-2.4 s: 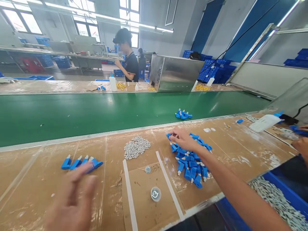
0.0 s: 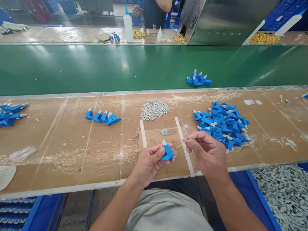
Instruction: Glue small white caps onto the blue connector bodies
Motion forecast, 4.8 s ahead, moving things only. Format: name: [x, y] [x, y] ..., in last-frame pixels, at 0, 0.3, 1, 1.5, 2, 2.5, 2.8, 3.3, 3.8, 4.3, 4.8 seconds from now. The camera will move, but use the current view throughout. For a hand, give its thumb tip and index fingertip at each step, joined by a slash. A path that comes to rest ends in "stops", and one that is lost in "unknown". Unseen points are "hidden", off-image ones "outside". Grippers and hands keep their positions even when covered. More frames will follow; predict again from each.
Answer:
blue connector body with white tip: [167, 153] [170, 154] [170, 156] [168, 158] [154, 153] [144, 156] [142, 154] [142, 154] [141, 155] [147, 155] [157, 155]
thin wooden glue stick: [181, 145] [178, 146] [175, 149] [174, 151] [178, 145] [176, 139] hidden hidden hidden hidden hidden
small white cap: hidden hidden hidden hidden hidden hidden hidden hidden [160, 116] [176, 133] [169, 149]
left hand: [166, 147]/[173, 146] [169, 149]/[177, 147] [168, 151]/[177, 149] [167, 153]/[176, 151] [153, 150]/[160, 145] [141, 152]/[147, 146] [139, 150]/[146, 146] [139, 149]/[146, 146] [139, 150]/[145, 146] [144, 150]/[150, 146] [156, 151]/[162, 145]
right hand: [189, 140]/[187, 139] [186, 143]/[185, 143] [181, 149]/[180, 149] [180, 151]/[178, 153] [185, 143]/[184, 142] [176, 138]/[177, 135] [156, 121]/[155, 123] [152, 119]/[151, 122] [160, 115]/[161, 116] [176, 130]/[175, 134] [168, 149]/[167, 150]

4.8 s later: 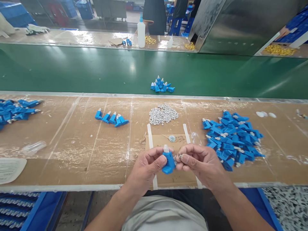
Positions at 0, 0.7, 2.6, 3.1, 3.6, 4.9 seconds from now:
blue connector body with white tip: [168, 162] [171, 164] [88, 119] hidden hidden hidden
bunch of blue connector bodies: [162, 86] [162, 86] [162, 86] [162, 86] [115, 82] [205, 82]
left hand: [167, 157]/[173, 152] [172, 160]/[173, 156] [93, 110]/[93, 117] [112, 115]/[104, 107] [121, 93]/[115, 79] [211, 83]/[207, 81]

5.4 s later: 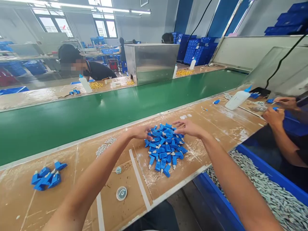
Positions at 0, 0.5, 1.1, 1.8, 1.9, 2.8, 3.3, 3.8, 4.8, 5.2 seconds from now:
blue connector body with white tip: hidden hidden [172, 174] [142, 203] [127, 203] [99, 211] [109, 212] [110, 218] [109, 217] [93, 225]
thin wooden glue stick: hidden hidden hidden hidden hidden [122, 201] [124, 196] [110, 207] [110, 207] [124, 198]
left hand: [154, 140]/[158, 129] [158, 130]/[154, 130] [159, 215]/[163, 205] [141, 212]/[145, 190] [121, 208]/[128, 193] [96, 208]/[105, 196] [106, 207]/[115, 204] [107, 209]/[116, 211] [107, 210]/[114, 211] [89, 220]/[99, 216]
right hand: [173, 133]/[172, 125] [173, 161]/[174, 159] [173, 178]/[175, 176] [147, 212]/[145, 191] [141, 215]/[138, 202] [123, 202]/[121, 202] [129, 188]/[128, 188] [118, 201]/[113, 203] [119, 199]/[116, 201] [126, 197]/[126, 193]

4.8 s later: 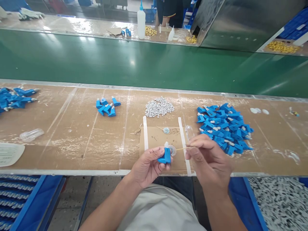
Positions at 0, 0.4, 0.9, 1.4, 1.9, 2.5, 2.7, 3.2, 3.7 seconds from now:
blue connector body with white tip: [166, 155] [150, 153] [140, 155] [141, 156] [156, 146] [184, 144] [183, 145] [177, 147] [177, 146]
thin wooden glue stick: [180, 149] [174, 148] hidden hidden hidden hidden hidden hidden hidden
small white cap: hidden hidden hidden [154, 115] [184, 128] [205, 139] [196, 141] [184, 141] [183, 142]
left hand: [165, 149]/[170, 154] [148, 148]/[153, 150] [139, 149]/[142, 149] [139, 149]/[143, 149] [155, 138]/[160, 138] [187, 135]/[187, 138] [186, 137]/[184, 140] [180, 141]/[179, 141] [181, 143]/[181, 143]
right hand: [193, 147]/[192, 147] [179, 148]/[178, 145] [157, 116]/[157, 119] [157, 117]/[156, 119] [185, 129]/[180, 127] [208, 139]/[202, 138] [199, 141]/[194, 142] [186, 143]/[183, 145] [183, 143]/[184, 145]

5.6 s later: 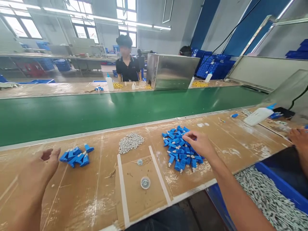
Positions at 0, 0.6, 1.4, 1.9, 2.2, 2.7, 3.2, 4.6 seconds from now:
blue connector body with white tip: hidden [163, 132] [138, 177] [130, 184] [128, 185] [131, 188] [139, 192] [137, 195]
left hand: [63, 148]/[59, 151] [114, 179]/[116, 174] [138, 178]/[143, 168] [128, 181]/[131, 170] [126, 183]/[130, 172] [130, 184]/[133, 182] [137, 187]/[143, 187] [135, 192]/[141, 190]
right hand: [182, 137]/[182, 139] [159, 133]/[161, 131] [156, 174]/[154, 176] [149, 182]/[150, 179] [148, 182]/[149, 185] [155, 174]/[155, 176] [152, 181]/[151, 179] [155, 180]/[154, 180]

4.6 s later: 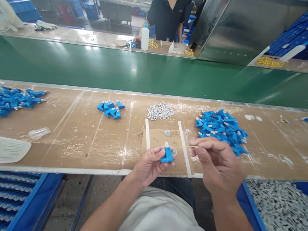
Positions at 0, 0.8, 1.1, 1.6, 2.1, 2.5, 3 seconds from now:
blue connector body with white tip: [167, 155] [143, 146] [143, 147] [144, 151] stops
left hand: [166, 151]/[172, 152] [143, 145]/[146, 140] [142, 144]/[145, 140] [143, 146]/[144, 143] [143, 146]/[145, 144] [143, 147]/[145, 144] [144, 146]/[147, 146]
right hand: [198, 149]/[198, 148] [187, 140]/[187, 142] [185, 126]/[184, 129] [167, 105]/[169, 105] [158, 103]/[158, 100] [156, 104]/[156, 102] [147, 110]/[142, 104]

